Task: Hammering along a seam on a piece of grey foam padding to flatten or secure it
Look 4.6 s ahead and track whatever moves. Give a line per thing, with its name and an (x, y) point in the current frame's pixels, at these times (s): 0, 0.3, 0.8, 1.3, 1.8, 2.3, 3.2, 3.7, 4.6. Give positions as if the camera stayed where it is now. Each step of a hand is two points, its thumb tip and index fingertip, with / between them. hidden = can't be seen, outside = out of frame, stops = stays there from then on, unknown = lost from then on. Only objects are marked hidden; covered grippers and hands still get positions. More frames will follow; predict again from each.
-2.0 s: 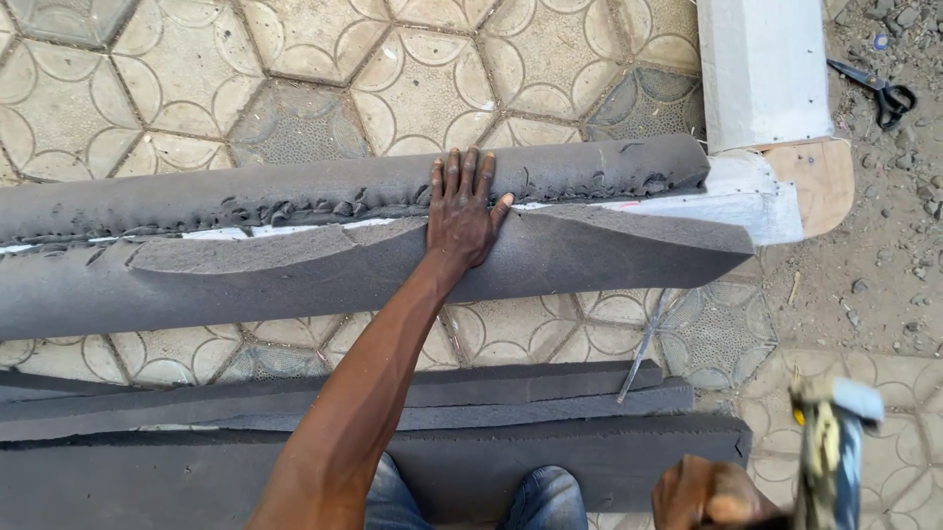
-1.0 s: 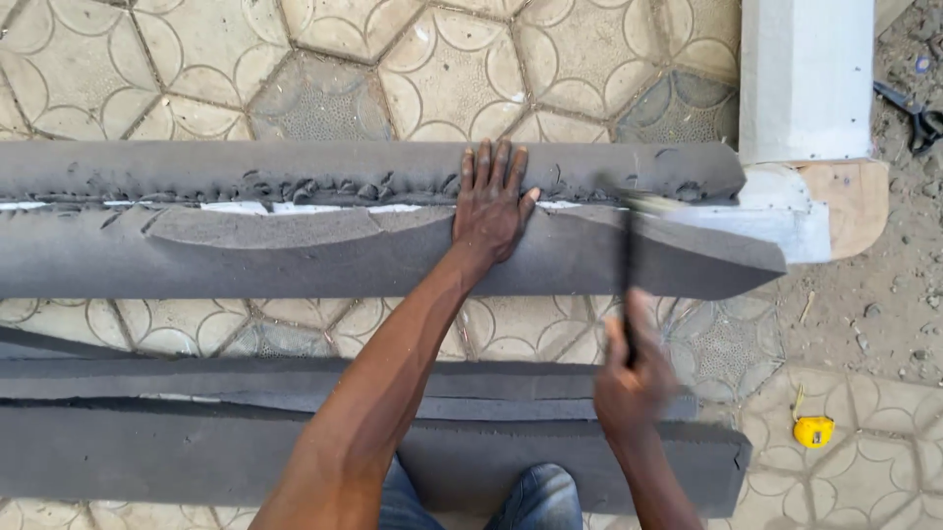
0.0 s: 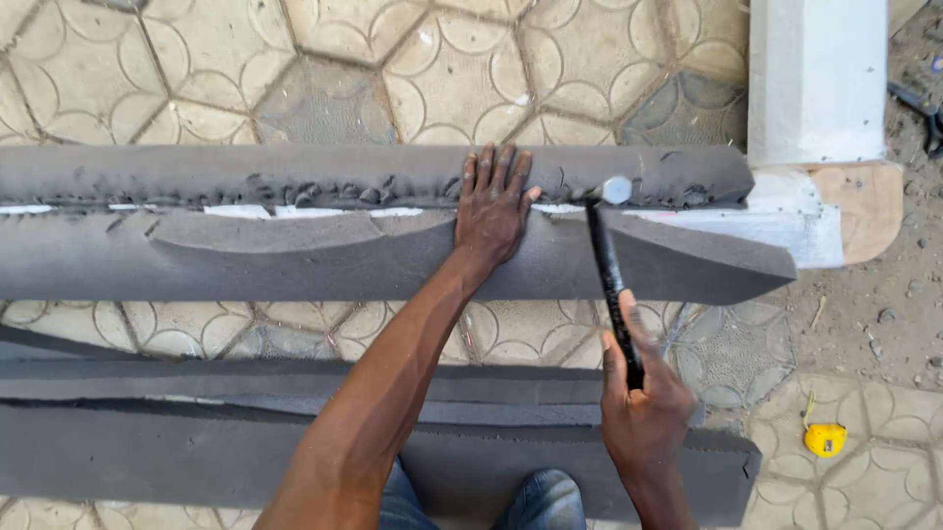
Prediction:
black-handled metal hammer: (607, 265) (571, 253) (610, 248) (599, 248) (587, 247) (575, 259) (535, 133) stops
grey foam padding sheet: (413, 259) (410, 265) (409, 256) (411, 260) (411, 258) (412, 254) (388, 262) (379, 252) (385, 260)
left hand: (535, 188)/(526, 152) (535, 186)/(526, 152) (534, 183)/(527, 151) (542, 175)/(527, 157) (508, 148)/(502, 150) (505, 143)/(499, 152) (477, 171)/(487, 156) (471, 223)/(429, 204) (491, 215)/(454, 158)
right hand: (605, 338)/(625, 301) (591, 316)/(601, 284) (598, 330)/(624, 287) unknown

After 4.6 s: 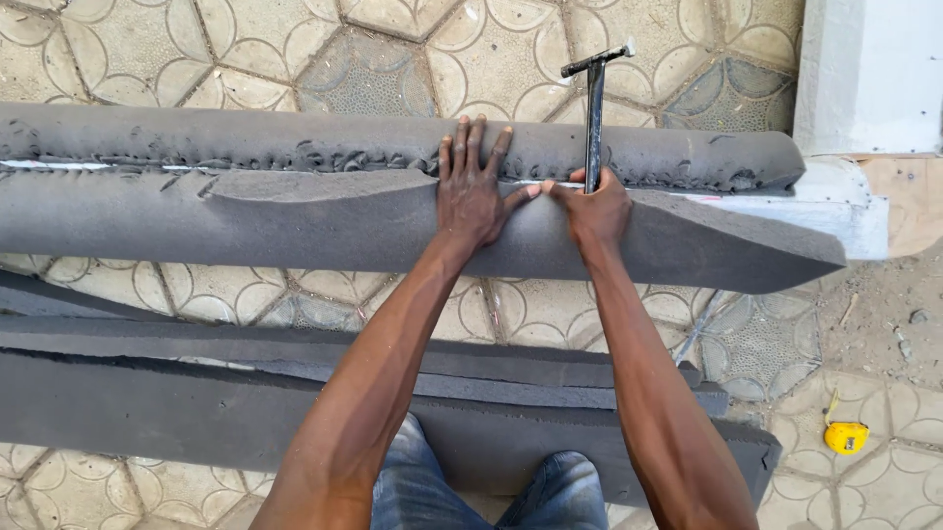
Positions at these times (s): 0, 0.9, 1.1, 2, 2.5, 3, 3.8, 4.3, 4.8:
black-handled metal hammer: (595, 110) (575, 230) (574, 232) (922, 480) (621, 234) (615, 246) (544, 127) (544, 118) (678, 348)
grey foam padding sheet: (435, 231) (424, 235) (423, 237) (426, 229) (426, 229) (424, 237) (406, 234) (405, 226) (410, 236)
left hand: (544, 191)/(508, 133) (531, 181)/(509, 137) (530, 181)/(510, 136) (541, 184)/(513, 131) (543, 189)/(508, 138) (543, 187)/(508, 139) (502, 197)/(499, 177) (500, 177)/(482, 172) (505, 180)/(492, 132)
right hand: (555, 186)/(574, 188) (597, 301)/(607, 259) (587, 297)/(590, 261) (809, 523)/(773, 520) (619, 314)/(635, 280) (608, 306)/(627, 276) (511, 196)/(534, 188) (509, 181)/(534, 184) (695, 439)/(617, 422)

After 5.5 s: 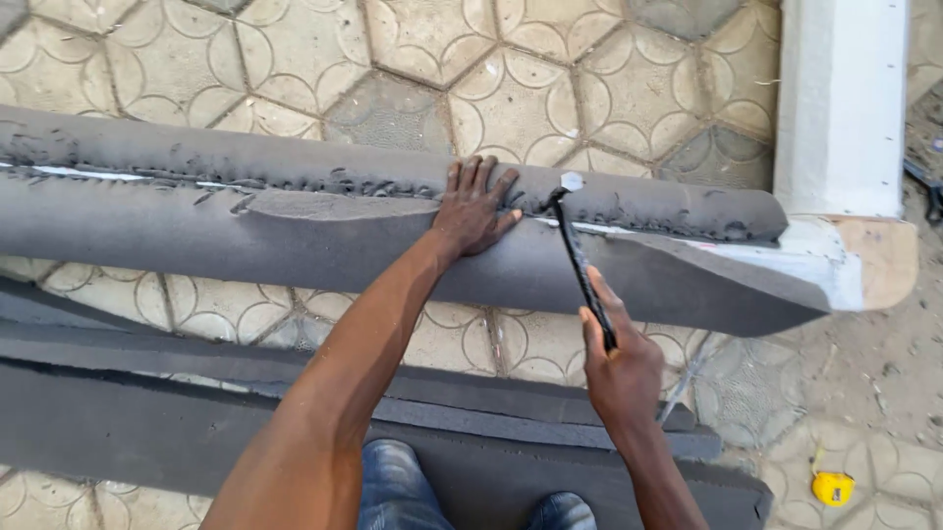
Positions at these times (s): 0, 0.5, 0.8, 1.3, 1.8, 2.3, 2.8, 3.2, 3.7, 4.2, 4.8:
black-handled metal hammer: (575, 253) (655, 242) (578, 255) (834, 444) (584, 260) (568, 261) (530, 157) (526, 161) (526, 154) (539, 169) (690, 356)
left hand: (521, 215)/(513, 174) (513, 212)/(509, 172) (518, 211)/(513, 171) (528, 218)/(510, 167) (530, 219)/(513, 171) (529, 217)/(512, 173) (509, 184)/(511, 170) (491, 214)/(490, 201) (487, 210)/(460, 212) (491, 216)/(460, 162) (484, 212)/(461, 162)
right hand: (585, 319)/(596, 274) (630, 335)/(675, 308) (591, 317)/(605, 277) (727, 481)/(698, 493) (592, 327)/(598, 294) (585, 323)/(596, 291) (505, 221)/(525, 207) (497, 219)/(519, 217) (495, 216)/(520, 217) (534, 219)/(535, 241) (686, 446)/(629, 424)

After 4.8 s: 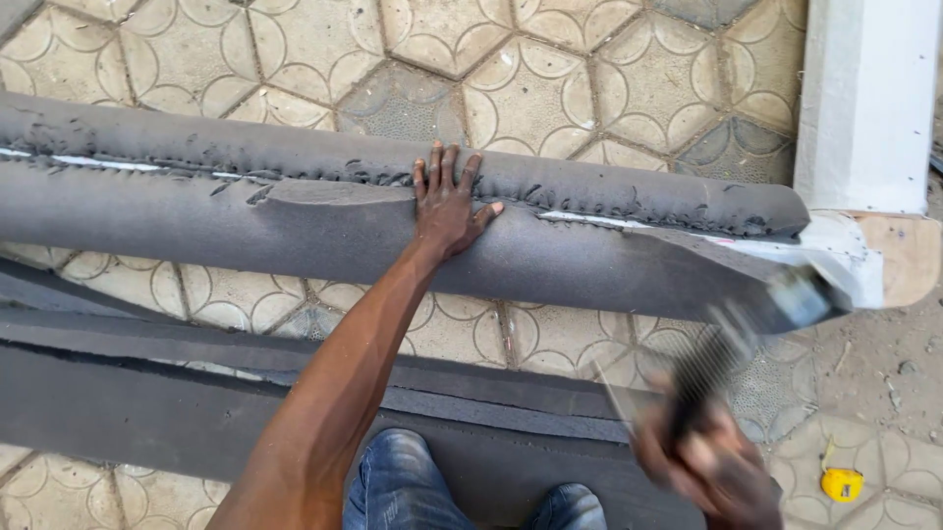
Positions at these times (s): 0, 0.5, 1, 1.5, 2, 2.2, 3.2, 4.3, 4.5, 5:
black-handled metal hammer: (719, 353) (529, 243) (531, 244) (876, 483) (579, 239) (547, 241) (511, 155) (497, 153) (493, 152) (514, 154)
grey foam padding sheet: (435, 250) (430, 256) (422, 253) (434, 248) (430, 244) (429, 247) (442, 244) (408, 239) (415, 239) (418, 245)
left hand: (501, 204)/(478, 153) (493, 202)/(473, 157) (496, 198)/(476, 152) (515, 206)/(478, 152) (516, 208)/(479, 158) (515, 206)/(477, 157) (491, 184)/(479, 155) (477, 207)/(455, 199) (475, 197)/(453, 201) (477, 201)/(448, 155)
right hand: (716, 444)/(653, 420) (550, 304)/(551, 271) (551, 300)/(558, 264) (759, 507)/outside (585, 310)/(595, 272) (559, 299)/(562, 268) (498, 225)/(514, 210) (489, 216)/(500, 208) (485, 211)/(497, 207) (519, 215)/(511, 226)

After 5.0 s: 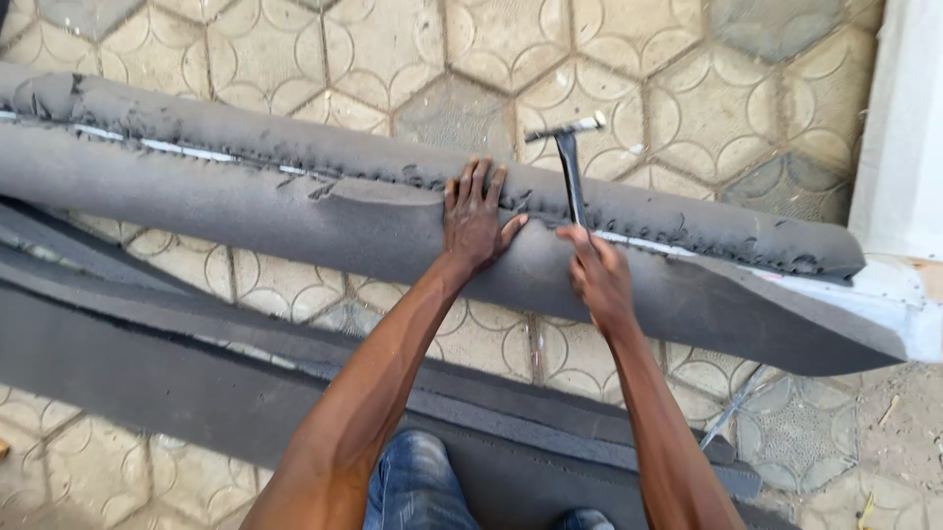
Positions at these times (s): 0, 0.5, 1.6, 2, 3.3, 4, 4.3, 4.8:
black-handled metal hammer: (570, 174) (867, 517) (564, 267) (733, 425) (854, 439) (576, 266) (609, 241) (600, 217)
right hand: (570, 233)/(559, 243) outside (577, 313)/(586, 280) (690, 472)/(649, 423) (769, 502)/(757, 468) (599, 319)/(615, 291) (633, 292)/(628, 256) (596, 279)/(596, 262)

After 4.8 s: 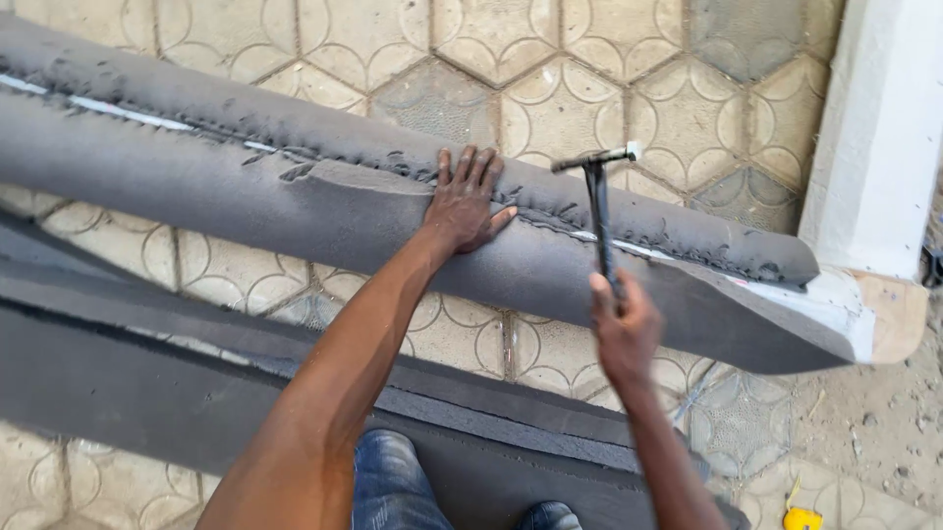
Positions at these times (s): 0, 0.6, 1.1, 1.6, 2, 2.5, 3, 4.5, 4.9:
black-handled metal hammer: (600, 213) (518, 144) (505, 144) (511, 144) (504, 242) (542, 194) (581, 305) (565, 251) (816, 506)
grey foam padding sheet: (442, 246) (441, 243) (440, 242) (435, 241) (419, 241) (416, 241) (420, 247) (435, 244) (440, 245)
left hand: (516, 214)/(500, 162) (482, 183)/(492, 163) (477, 205)/(451, 193) (474, 196)/(448, 174) (466, 193)/(455, 157) (463, 194)/(455, 159) (468, 193)/(454, 155) (483, 204)/(457, 154) (494, 208)/(457, 153)
right hand: (594, 277)/(592, 259) (487, 211)/(501, 198) (487, 206)/(496, 206) (487, 198)/(516, 199) (522, 300)/(527, 262) (539, 272)/(560, 240) (608, 396)/(581, 334) (575, 333)/(578, 290) outside/(714, 523)

